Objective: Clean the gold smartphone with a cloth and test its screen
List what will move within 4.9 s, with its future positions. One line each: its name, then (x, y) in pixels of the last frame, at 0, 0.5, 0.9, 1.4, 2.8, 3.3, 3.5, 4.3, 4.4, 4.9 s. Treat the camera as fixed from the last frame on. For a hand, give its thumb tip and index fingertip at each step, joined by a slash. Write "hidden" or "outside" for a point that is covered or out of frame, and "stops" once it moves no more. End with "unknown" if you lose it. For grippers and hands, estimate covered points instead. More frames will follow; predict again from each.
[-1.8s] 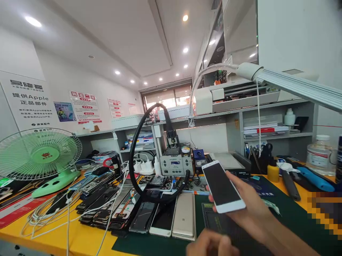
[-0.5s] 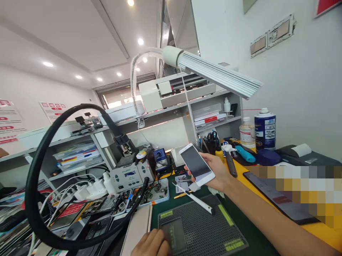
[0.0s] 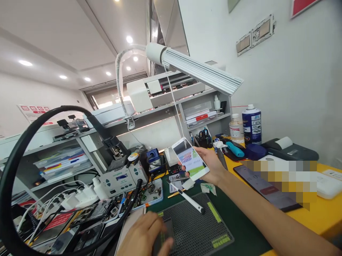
white-front smartphone: (190, 159) (201, 151) (199, 153) (174, 187) (145, 206) (147, 203) (147, 203) (152, 217) (153, 219) (158, 231)
small white cloth: (188, 184) (188, 184) (188, 184) (188, 184) (188, 184) (187, 184) (181, 178) (170, 200) (169, 201) (156, 190)
white-handled brush: (189, 199) (189, 199) (189, 199) hidden (171, 175) (165, 179) stops
green and white wrapper scrap: (208, 188) (186, 193) (168, 196) hidden (162, 195) (162, 195) (162, 195) hidden hidden hidden
left hand: (165, 238)/(164, 235) (195, 177)/(197, 181) (162, 196)/(162, 198) (144, 173)/(164, 174) (141, 179)/(153, 183) (145, 180)/(155, 186) (144, 180)/(154, 185) (162, 191)/(163, 195) (162, 191)/(162, 198) (154, 190)/(156, 197)
right hand: (191, 149)/(183, 151) (203, 142)/(194, 144) (200, 143)/(190, 146) (174, 169)/(163, 180) (184, 176)/(184, 175) (189, 188)/(186, 187) (181, 177)/(184, 182) (160, 196)/(167, 200) (158, 196)/(167, 200) (151, 198)/(163, 207)

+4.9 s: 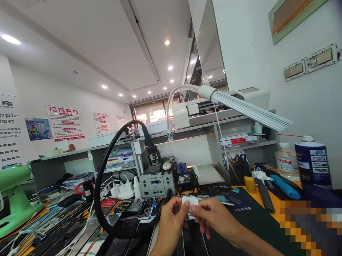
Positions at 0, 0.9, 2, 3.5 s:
small white cloth: (190, 203) (192, 200) (189, 205) (191, 212)
left hand: (191, 201)/(190, 210) (194, 201)/(194, 215) (188, 202)/(190, 217) (192, 209)/(191, 219)
right hand: (188, 207)/(196, 222) (194, 200)/(196, 217) (192, 212)/(191, 215) (198, 217)/(198, 221)

